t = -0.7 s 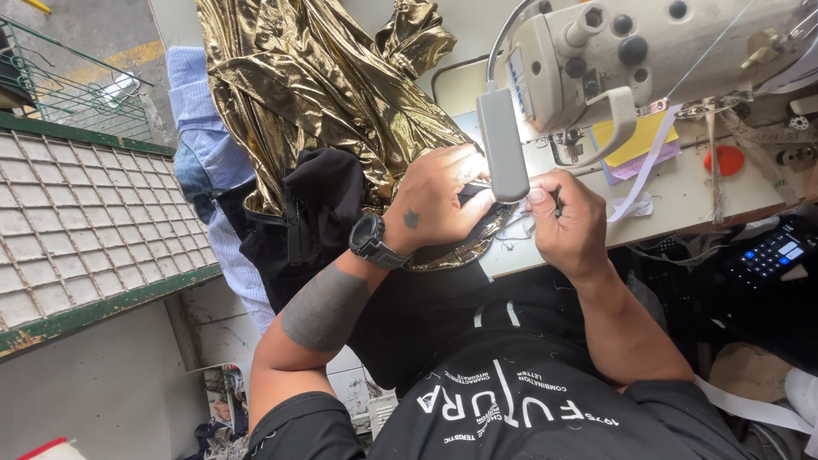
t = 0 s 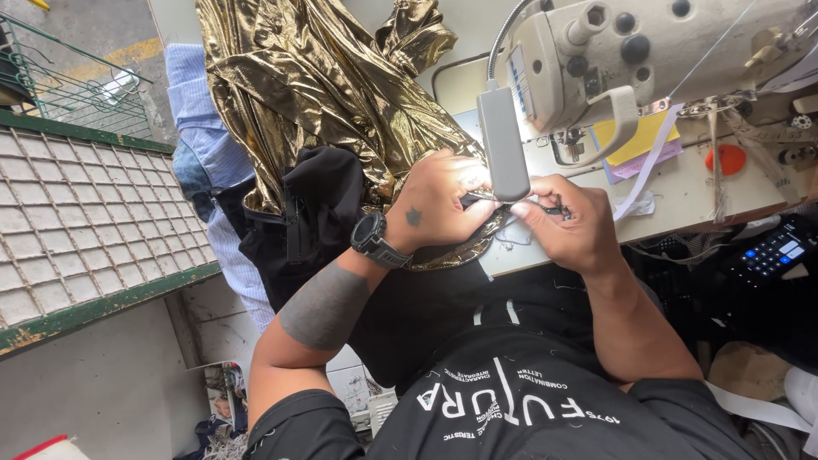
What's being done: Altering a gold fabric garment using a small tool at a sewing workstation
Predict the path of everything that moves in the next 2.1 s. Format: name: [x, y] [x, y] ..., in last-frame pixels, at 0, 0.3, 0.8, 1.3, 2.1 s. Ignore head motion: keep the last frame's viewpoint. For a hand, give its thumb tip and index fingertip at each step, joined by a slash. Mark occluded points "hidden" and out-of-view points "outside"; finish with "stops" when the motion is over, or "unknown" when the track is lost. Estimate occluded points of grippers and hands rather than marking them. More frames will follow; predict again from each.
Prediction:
small dark thread snips: [555, 210] [561, 188] [547, 201] [548, 197] [554, 198]
left hand: [490, 192]/[482, 195] [503, 213]/[485, 217] [486, 187]/[478, 208] [489, 182]/[485, 197] [474, 162]/[478, 167]
right hand: [518, 200]/[528, 199] [539, 175]/[533, 194] [503, 206]/[517, 199] [520, 195]/[521, 210] [530, 188]/[527, 211]

